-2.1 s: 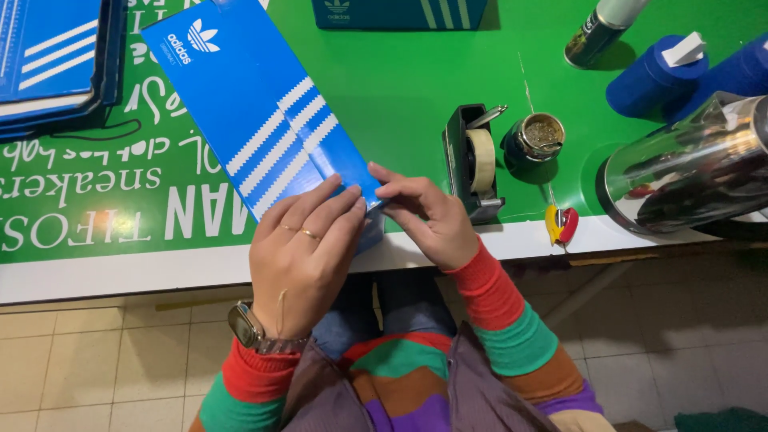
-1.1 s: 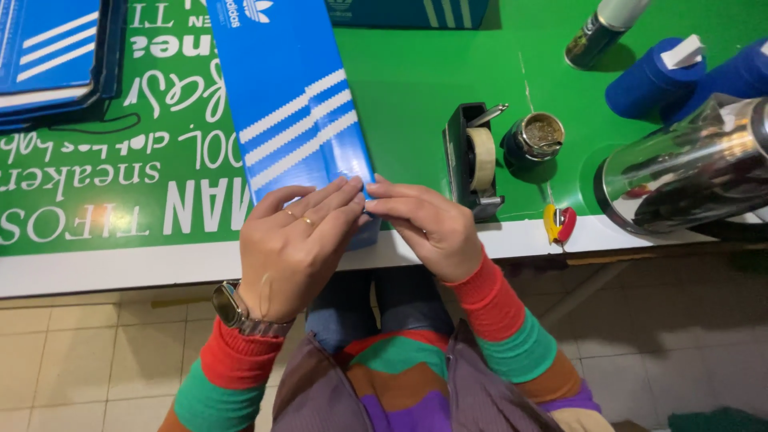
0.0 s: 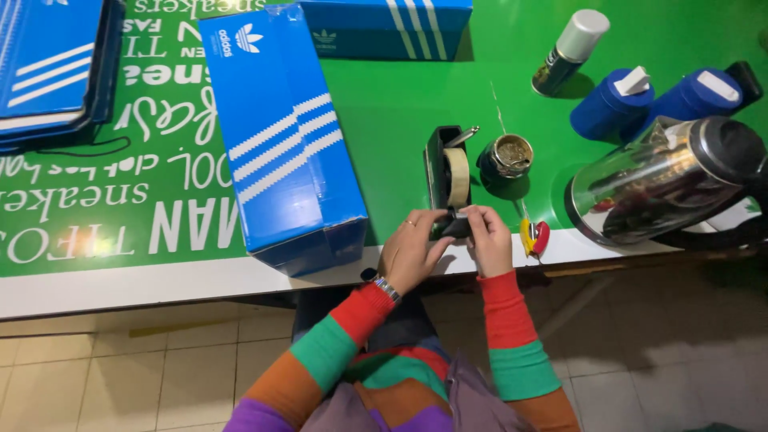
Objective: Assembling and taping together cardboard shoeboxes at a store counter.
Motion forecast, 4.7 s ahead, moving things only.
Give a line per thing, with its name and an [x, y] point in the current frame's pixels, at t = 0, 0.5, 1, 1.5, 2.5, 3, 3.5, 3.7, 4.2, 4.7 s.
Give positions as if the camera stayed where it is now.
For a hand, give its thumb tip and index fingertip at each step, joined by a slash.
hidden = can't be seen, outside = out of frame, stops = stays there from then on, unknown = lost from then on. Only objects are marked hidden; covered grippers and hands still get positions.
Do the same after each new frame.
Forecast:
blue Adidas shoebox: [284, 138] [284, 138] [284, 138] [284, 138] [284, 138] [284, 138] [284, 138] [284, 138] [298, 129] [293, 128]
strip of clear tape: hidden hidden hidden [461, 241] [439, 273] [402, 298] [371, 228] [366, 222] [370, 213] [366, 206]
left hand: [452, 242]/[443, 215] [443, 236]/[438, 221] [442, 235]/[435, 219] [441, 235]/[435, 220] [421, 254]/[433, 257] [384, 309]/[389, 288] [357, 226]/[343, 223] [351, 225]/[339, 214] [348, 223]/[341, 214] [344, 222]/[337, 209]
right hand: [474, 211]/[463, 214] [460, 217]/[457, 218] [456, 216]/[458, 214] [473, 255]/[465, 255] [462, 297]/[465, 295] [417, 306]/[417, 301] [371, 233]/[365, 234] [367, 227]/[364, 231] [370, 222]/[374, 222] [364, 217]/[369, 218]

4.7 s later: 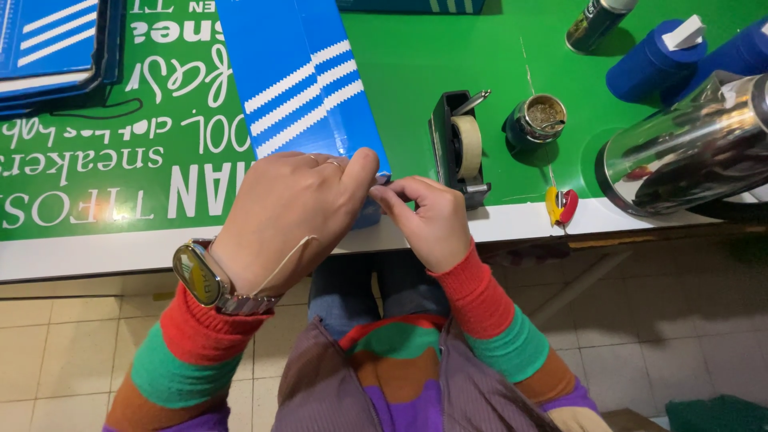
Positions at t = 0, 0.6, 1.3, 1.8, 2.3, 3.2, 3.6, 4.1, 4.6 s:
blue Adidas shoebox: [302, 91] [299, 88] [297, 95] [301, 94] [294, 95] [276, 91] [247, 87] [230, 111] [227, 108]
left hand: [357, 197]/[350, 183] [352, 194]/[348, 177] [360, 173]/[332, 171] [350, 170]/[332, 120] [361, 199]/[366, 181] [334, 209]/[323, 188] [336, 217]/[312, 195] [322, 217]/[311, 191] [319, 219]/[311, 193]
right hand: [378, 192]/[383, 194] [377, 185]/[396, 139] [382, 193]/[382, 155] [381, 196]/[383, 157] [384, 198]/[381, 158] [356, 206]/[348, 184] [349, 205]/[341, 189] [363, 203]/[359, 193] [354, 202]/[345, 188]

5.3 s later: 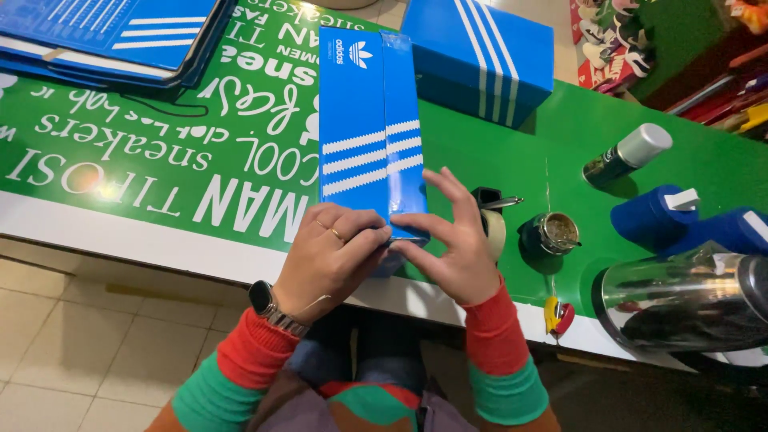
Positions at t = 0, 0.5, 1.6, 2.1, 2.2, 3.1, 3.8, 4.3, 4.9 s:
left hand: [383, 250]/[386, 232] [384, 250]/[389, 233] [387, 255]/[393, 232] [389, 247]/[395, 233] [392, 247]/[396, 233] [392, 245]/[394, 233] [475, 316]/[477, 286] [481, 288]/[478, 275] [478, 291]/[476, 280]
right hand: [399, 245]/[399, 217] [397, 247]/[400, 214] [415, 247]/[417, 229] [419, 247]/[420, 233] [423, 246]/[426, 234] [445, 243]/[446, 234] [516, 286]/[511, 278] [503, 275]/[500, 278] [504, 303]/[500, 299]

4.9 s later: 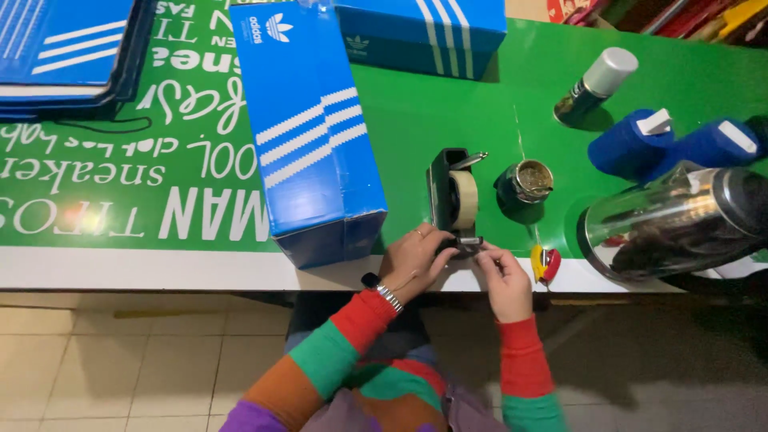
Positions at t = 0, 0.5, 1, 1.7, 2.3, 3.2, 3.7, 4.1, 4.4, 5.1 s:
blue Adidas shoebox: [308, 132] [308, 132] [308, 132] [277, 161] [279, 157] [276, 162] [277, 161] [277, 161] [268, 159] [268, 164]
strip of clear tape: [475, 248] [498, 272] [453, 282] [433, 190] [419, 195] [416, 194] [410, 199] [405, 200] stops
left hand: [452, 251]/[449, 240] [425, 309]/[427, 290] [297, 243]/[267, 201] [369, 215]/[379, 181] [381, 199]/[405, 155] [389, 200]/[405, 157] [388, 201]/[406, 157] [387, 201]/[403, 160] [381, 195]/[394, 154] [383, 202]/[407, 152]
right hand: [485, 257]/[482, 254] [509, 277]/[514, 269] [458, 277]/[459, 272] [464, 204]/[450, 217] [435, 196]/[427, 206] [427, 196]/[421, 208] [417, 199]/[419, 209] [409, 201]/[411, 218] [403, 212]/[420, 219] [403, 229]/[393, 190]

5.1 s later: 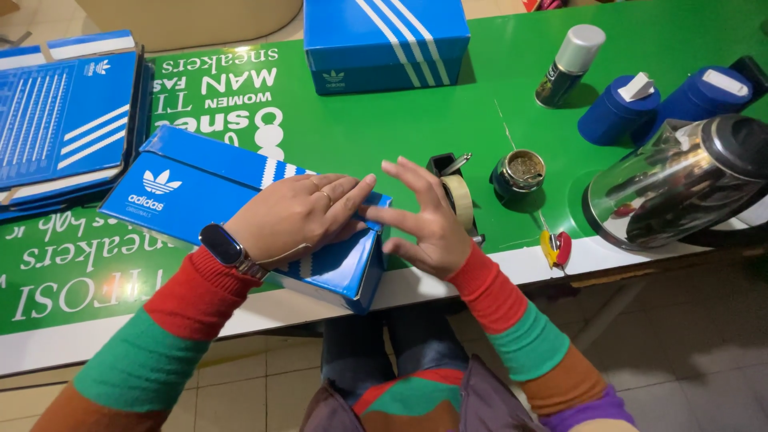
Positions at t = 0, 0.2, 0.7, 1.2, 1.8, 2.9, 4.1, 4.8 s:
strip of clear tape: hidden hidden hidden hidden hidden [473, 257] [387, 203] [374, 199]
left hand: [359, 226]/[370, 176] [361, 226]/[369, 178] [357, 229]/[366, 178] [360, 231]/[369, 179] [364, 266]/[354, 252] [460, 257]/[452, 245] [385, 201]/[357, 207] [369, 192]/[356, 196]
right hand: [382, 248]/[368, 213] [391, 229]/[381, 216] [388, 227]/[381, 218] [386, 268]/[372, 230] [456, 273]/[454, 249] [484, 269]/[477, 273] [401, 202]/[396, 207] [381, 198]/[382, 214]

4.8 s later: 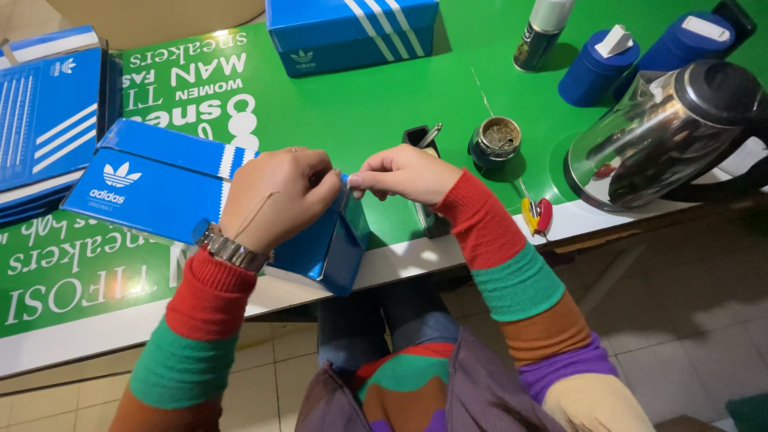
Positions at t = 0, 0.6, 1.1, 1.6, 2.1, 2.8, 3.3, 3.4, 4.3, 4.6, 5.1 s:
blue Adidas shoebox: [216, 202] [214, 202] [209, 204] [204, 208] [207, 215] [206, 218] [205, 214] [204, 215] [208, 213] [210, 219] [207, 235]
strip of clear tape: [344, 181] [346, 185] [338, 179] [329, 190] [325, 200] [341, 204] hidden hidden hidden hidden hidden
left hand: [336, 174]/[325, 179] [335, 176]/[326, 179] [329, 175]/[314, 184] [273, 155]/[259, 152] [274, 185]/[280, 174] [276, 186]/[278, 178] [277, 183]/[281, 175] [278, 182]/[282, 174] [277, 184]/[282, 174] [277, 187]/[281, 178] [273, 195]/[277, 183]
right hand: [353, 180]/[357, 197] [354, 192]/[370, 216] [353, 213]/[353, 173] [342, 220]/[335, 190] [344, 231]/[322, 207] [369, 202]/[352, 200] [343, 216]/[341, 210] [347, 203]/[345, 199] [351, 276]/[359, 211] [357, 250]/[347, 187] [321, 319]/[349, 210]

